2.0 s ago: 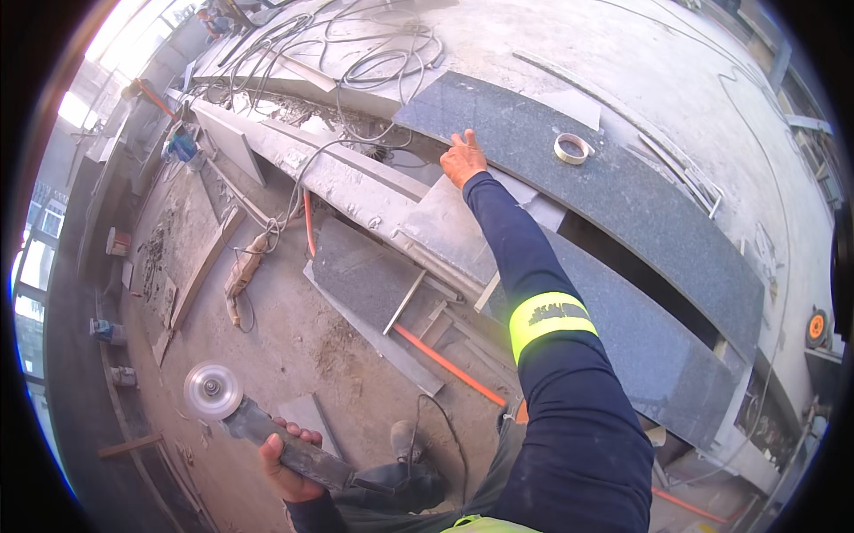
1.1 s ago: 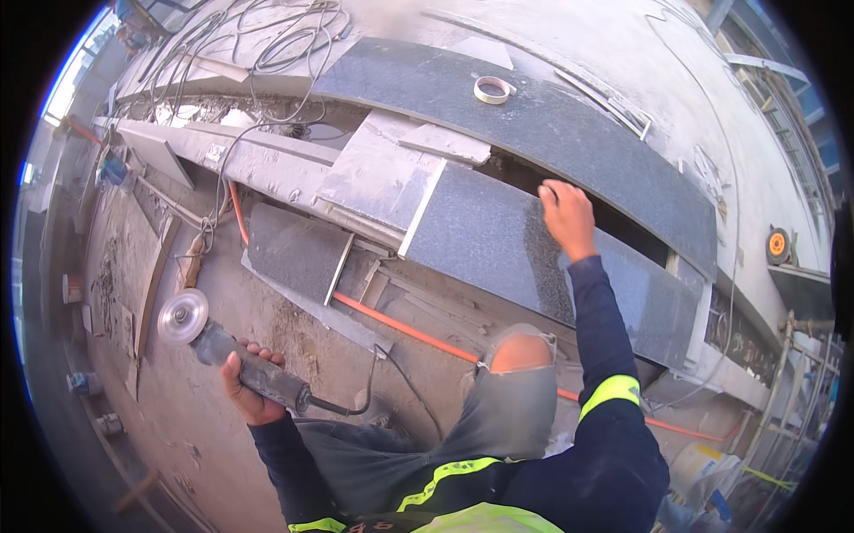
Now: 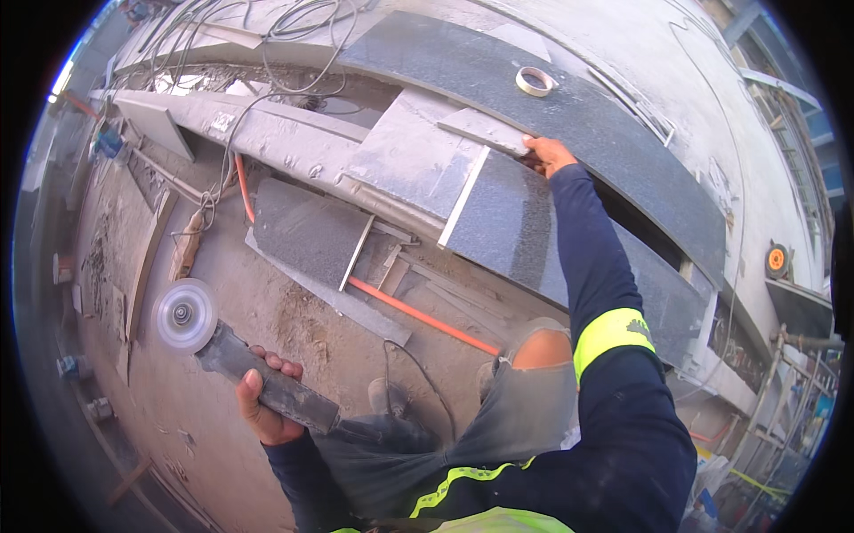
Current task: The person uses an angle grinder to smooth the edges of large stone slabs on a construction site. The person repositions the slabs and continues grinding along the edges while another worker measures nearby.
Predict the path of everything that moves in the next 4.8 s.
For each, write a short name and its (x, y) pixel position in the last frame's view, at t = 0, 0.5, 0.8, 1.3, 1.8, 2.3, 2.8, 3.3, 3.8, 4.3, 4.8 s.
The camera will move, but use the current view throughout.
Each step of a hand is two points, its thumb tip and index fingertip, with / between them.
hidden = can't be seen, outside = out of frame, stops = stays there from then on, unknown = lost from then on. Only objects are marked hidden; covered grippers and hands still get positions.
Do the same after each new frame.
grey corded angle grinder: (240, 364) (247, 372) (237, 364) (255, 324) (266, 295) (316, 256) (257, 302) (330, 373) (270, 407) (298, 428) (445, 343)
shorter dark granite slab: (560, 247) (565, 233) (571, 248) (584, 253) (584, 253) (584, 253) (584, 253) (584, 253) (584, 253) (575, 253) (574, 235)
left hand: (250, 374)/(258, 348) (258, 387)/(265, 357) (247, 382)/(254, 352) (263, 340)/(272, 311) (275, 307)/(282, 282) (321, 266)/(335, 244) (260, 316)/(274, 280) (328, 368)/(330, 338) (273, 402)/(281, 381) (311, 423)/(313, 406) (459, 338)/(458, 325)
right hand: (522, 137)/(523, 145) (525, 130)/(530, 139) (521, 141)/(529, 149) (572, 295)/(598, 273) (579, 305)/(604, 290) (580, 439)/(609, 434) (569, 468)/(566, 470) (650, 370)/(641, 368) (714, 354)/(709, 340) (683, 323)/(690, 311) (702, 315)/(703, 299)

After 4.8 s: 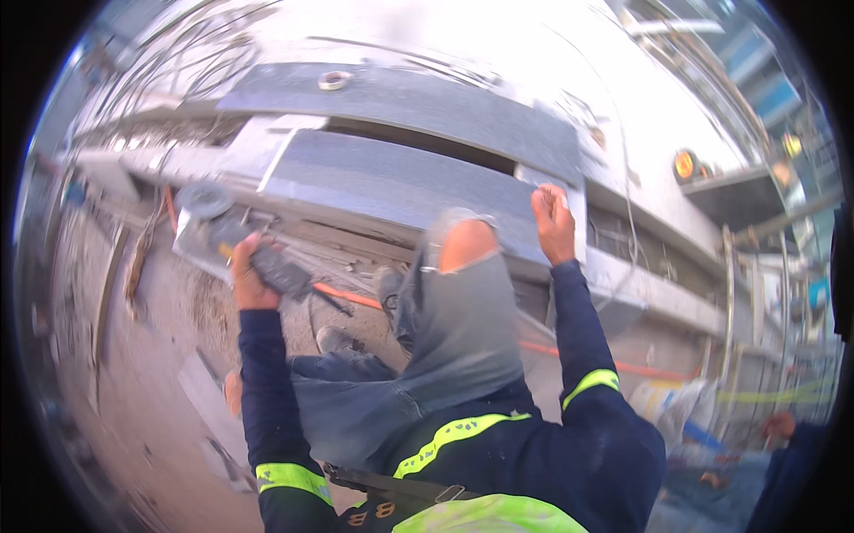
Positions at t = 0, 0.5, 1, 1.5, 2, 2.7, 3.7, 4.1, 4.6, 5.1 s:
grey corded angle grinder: (246, 245) (278, 250) (292, 239) (212, 318) (215, 313) (244, 271) (293, 234) (294, 236) (287, 227) (289, 226)
strip of white masking tape: (276, 160) (276, 160) (276, 160) (276, 160) (278, 157) (452, 138) hidden hidden hidden hidden
left hand: (251, 237)/(257, 235) (289, 239)/(295, 238) (306, 230)/(311, 230) (208, 307)/(214, 301) (216, 302)/(223, 295) (245, 256)/(254, 254) (267, 231)/(302, 220) (256, 244)/(295, 221) (257, 238)/(288, 211) (259, 236)/(296, 212)
right hand: (535, 199)/(540, 190) (343, 293)/(332, 238) (337, 277)/(337, 244) (296, 206)/(285, 201) (262, 193)/(266, 187) (459, 127)/(461, 124) (319, 265)/(330, 239) (309, 261)/(326, 237) (300, 247)/(311, 217) (300, 246)/(308, 227)

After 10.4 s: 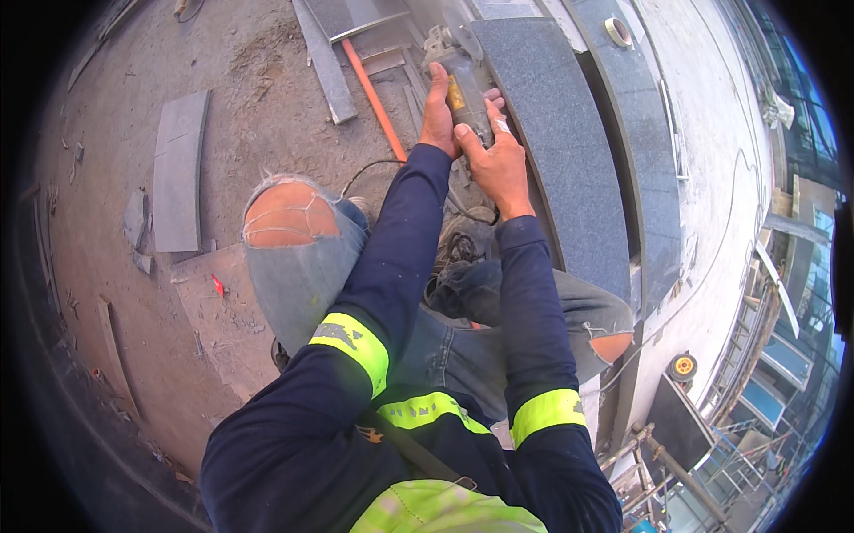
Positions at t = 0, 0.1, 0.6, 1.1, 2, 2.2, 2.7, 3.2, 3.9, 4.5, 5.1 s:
grey corded angle grinder: (460, 89) (460, 90) (459, 89) (460, 88) (459, 90) (458, 85) (456, 80) (456, 74) (457, 66) (460, 70) (460, 78)
left hand: (428, 66)/(475, 74) (427, 66)/(475, 74) (429, 64)/(472, 76) (430, 62)/(473, 75) (427, 63)/(473, 79) (426, 59)/(472, 73) (425, 53)/(473, 68) (424, 49)/(472, 64) (425, 42)/(468, 57) (427, 45)/(471, 62) (429, 54)/(474, 67)
right hand: (460, 128)/(484, 103) (460, 128)/(484, 103) (459, 126)/(483, 100) (461, 125)/(486, 96) (457, 127)/(482, 102) (457, 122)/(480, 98) (456, 114)/(478, 91) (453, 107)/(479, 84) (455, 98)/(479, 77) (456, 104)/(482, 82) (458, 114)/(484, 88)

